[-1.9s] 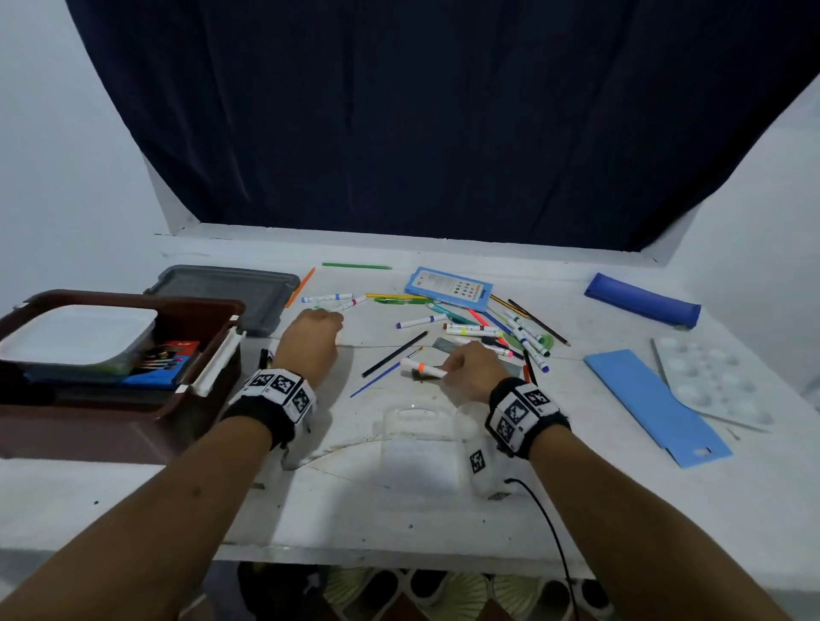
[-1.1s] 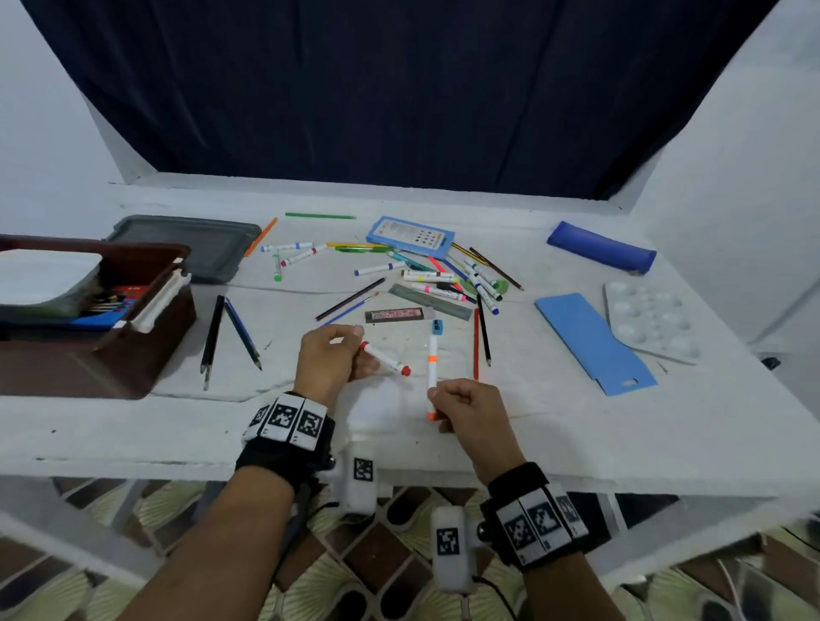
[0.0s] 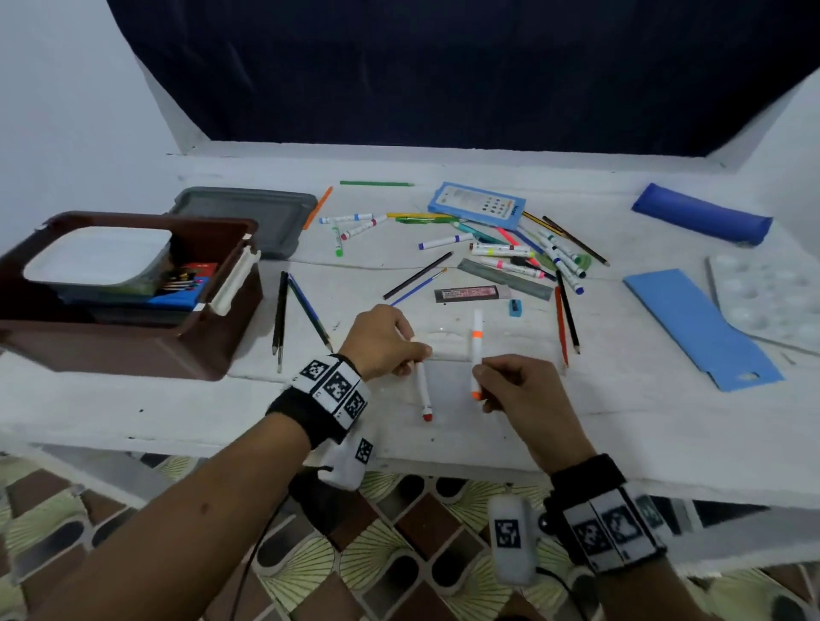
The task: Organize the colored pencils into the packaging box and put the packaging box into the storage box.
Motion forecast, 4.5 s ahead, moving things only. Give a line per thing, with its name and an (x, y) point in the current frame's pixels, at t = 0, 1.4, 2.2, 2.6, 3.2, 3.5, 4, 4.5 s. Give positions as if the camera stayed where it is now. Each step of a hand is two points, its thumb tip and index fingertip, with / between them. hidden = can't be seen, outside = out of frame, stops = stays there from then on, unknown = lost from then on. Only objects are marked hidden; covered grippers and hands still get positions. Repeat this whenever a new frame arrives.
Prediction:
white marker with orange cap: (477, 355) (454, 362) (453, 363) (452, 363) (428, 384) stops
left hand: (430, 349)/(410, 340) (426, 384)/(422, 351) (426, 385)/(420, 346) (424, 396)/(419, 349) (421, 397)/(416, 350) (421, 394)/(415, 352) stops
right hand: (478, 365)/(469, 371) (451, 371)/(451, 374) (450, 374)/(448, 376) (449, 373)/(446, 376) (418, 387)/(433, 380) (425, 384)/(437, 391) (425, 400)/(435, 373) (424, 399)/(436, 377)

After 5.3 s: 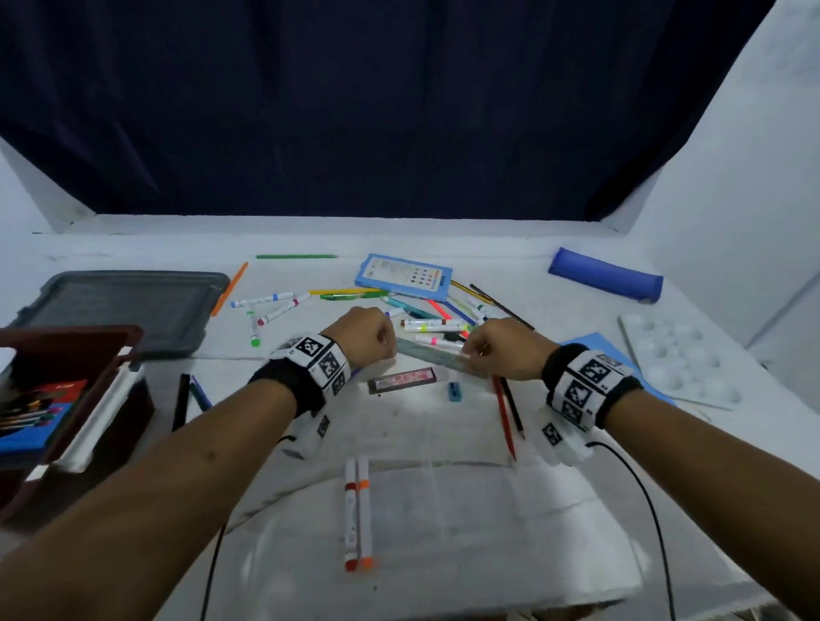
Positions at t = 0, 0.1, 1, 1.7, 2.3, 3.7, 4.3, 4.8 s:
white marker with yellow cap: (433, 323) (433, 323) (410, 288) (403, 465) (389, 485) (378, 512) (380, 521) (381, 521)
white marker with pink cap: (441, 343) (445, 342) (454, 331) (461, 494) (456, 501) (445, 497) stops
left hand: (394, 348)/(391, 352) (400, 333)/(399, 339) (421, 298)/(411, 300) (408, 441)/(406, 429) (392, 459)/(382, 458) (390, 486)/(375, 456) (392, 544)/(369, 482) (391, 544)/(370, 482)
right hand: (466, 361)/(468, 364) (470, 350)/(473, 351) (477, 353)/(473, 349) (472, 526)/(442, 438) (458, 522)/(449, 468) (442, 525)/(444, 476) (443, 530)/(448, 488) (442, 522)/(453, 503)

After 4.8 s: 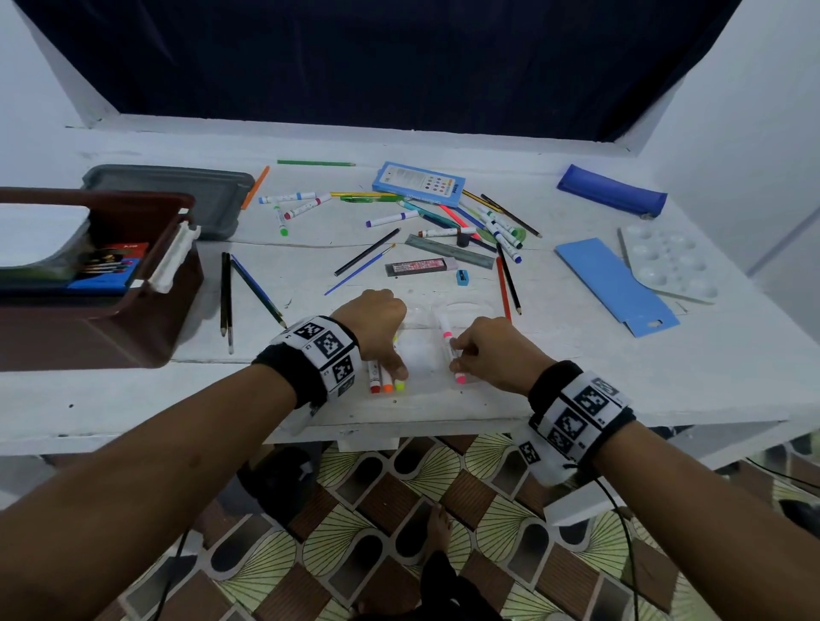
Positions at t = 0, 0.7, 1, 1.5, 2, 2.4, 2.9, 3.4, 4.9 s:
white marker with brown cap: (445, 232) (445, 232) (445, 232) (445, 232) (458, 231) (442, 222) (413, 328) (406, 363) (407, 359)
white marker with dark blue cap: (509, 247) (509, 247) (509, 247) (509, 247) (509, 246) (504, 238) (469, 325) (464, 349) (461, 352)
left hand: (407, 376)/(391, 332) (411, 364)/(399, 320) (424, 278)/(413, 265) (446, 221)/(445, 225) (443, 231)/(445, 232) (440, 225)/(453, 179) (418, 317)/(415, 300) (416, 335)/(398, 313) (413, 373)/(396, 336)
right hand: (449, 363)/(458, 355) (460, 362)/(453, 347) (493, 274)/(489, 277) (515, 235)/(519, 245) (508, 247)/(513, 247) (507, 246)/(508, 242) (473, 337)/(474, 331) (465, 358)/(470, 354) (461, 354)/(464, 357)

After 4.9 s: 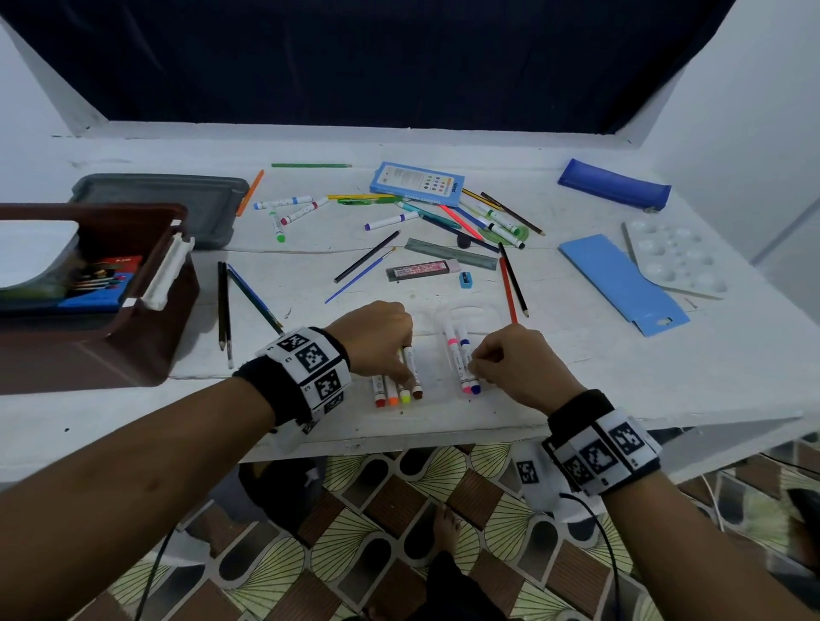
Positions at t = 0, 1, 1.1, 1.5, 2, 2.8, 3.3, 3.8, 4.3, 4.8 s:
white marker with purple cap: (391, 220) (391, 220) (391, 220) (391, 220) (391, 220) (400, 220) (406, 220) (401, 216) (412, 332) (422, 364)
white marker with black cap: (507, 236) (507, 236) (507, 236) (507, 236) (507, 236) (512, 232) (500, 226) (481, 236) (484, 347) (482, 357)
left hand: (420, 383)/(401, 344) (420, 385)/(402, 344) (419, 384)/(402, 342) (418, 382)/(400, 339) (421, 341)/(408, 313) (418, 214)/(417, 212) (394, 224)/(385, 215) (400, 218)/(400, 218) (412, 323)/(399, 305) (435, 355)/(416, 323)
right hand: (468, 362)/(471, 364) (449, 340)/(445, 313) (449, 341)/(444, 317) (450, 341)/(445, 319) (450, 333)/(451, 311) (514, 218)/(516, 224) (501, 229)/(505, 228) (491, 250)/(492, 254) (485, 352)/(487, 354) (480, 358)/(484, 361)

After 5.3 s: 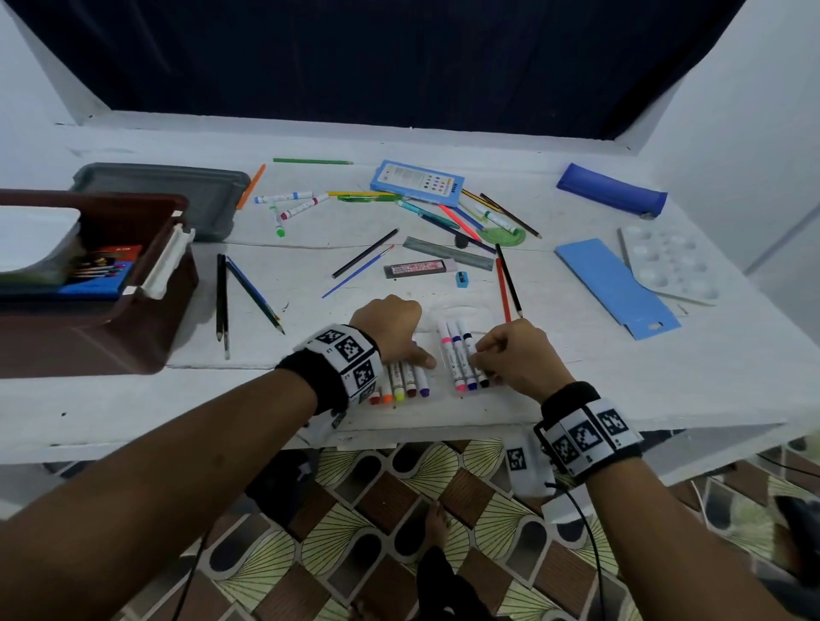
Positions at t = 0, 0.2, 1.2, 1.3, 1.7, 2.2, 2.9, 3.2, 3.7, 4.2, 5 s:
white marker with purple cap: (422, 375) (420, 375) (416, 358) (416, 359) (413, 373) stops
white marker with light green cap: (278, 220) (278, 220) (278, 220) (278, 220) (278, 220) (278, 220) (278, 220) (278, 220) (276, 206) (277, 214) (364, 222)
white marker with magenta cap: (302, 206) (302, 206) (302, 206) (302, 206) (302, 206) (302, 206) (302, 206) (302, 206) (302, 208) (326, 216) (464, 247)
left hand: (438, 364)/(408, 331) (436, 364)/(408, 328) (416, 415)/(394, 349) (432, 397)/(398, 344) (457, 351)/(441, 312) (458, 358)/(448, 318) (446, 303)/(439, 295) (358, 230)/(359, 237) (276, 218)/(260, 219) (282, 234)/(262, 229) (362, 239)/(350, 239)
right hand: (473, 357)/(478, 359) (474, 358)/(479, 360) (472, 357)/(480, 362) (474, 356)/(478, 360) (473, 356)/(480, 357) (470, 353)/(473, 342) (460, 305)/(470, 317) (417, 239)/(421, 248) (323, 195)/(314, 197) (321, 206)/(320, 212) (467, 252)/(465, 248)

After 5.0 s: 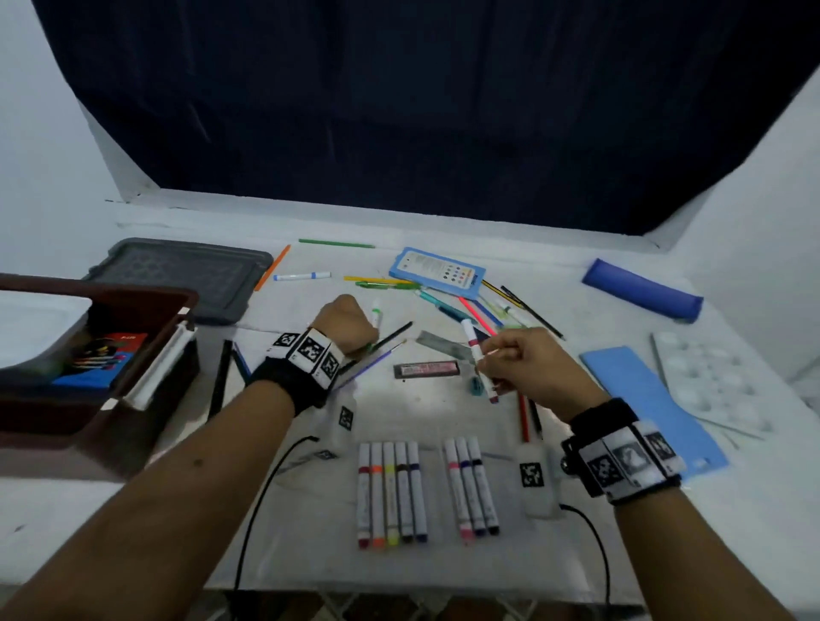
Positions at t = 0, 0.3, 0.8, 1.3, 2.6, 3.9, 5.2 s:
white marker with light green cap: (375, 320) (438, 383) (424, 488) (427, 485) (424, 485) (433, 493) (433, 493)
white marker with magenta cap: (479, 360) (521, 448) (496, 488) stops
white marker with light blue cap: (302, 275) (302, 275) (302, 275) (302, 275) (302, 275) (302, 275) (378, 310)
left hand: (371, 338)/(359, 339) (434, 408)/(430, 406) (437, 513)/(423, 457) (447, 522)/(425, 454) (446, 518)/(413, 464) (318, 357)/(306, 338) (343, 346)/(325, 327)
right hand: (482, 367)/(480, 364) (517, 448)/(520, 445) (493, 483)/(500, 478) (493, 485)/(496, 466) (499, 514)/(501, 475) (359, 333)/(363, 328) (395, 297)/(373, 300)

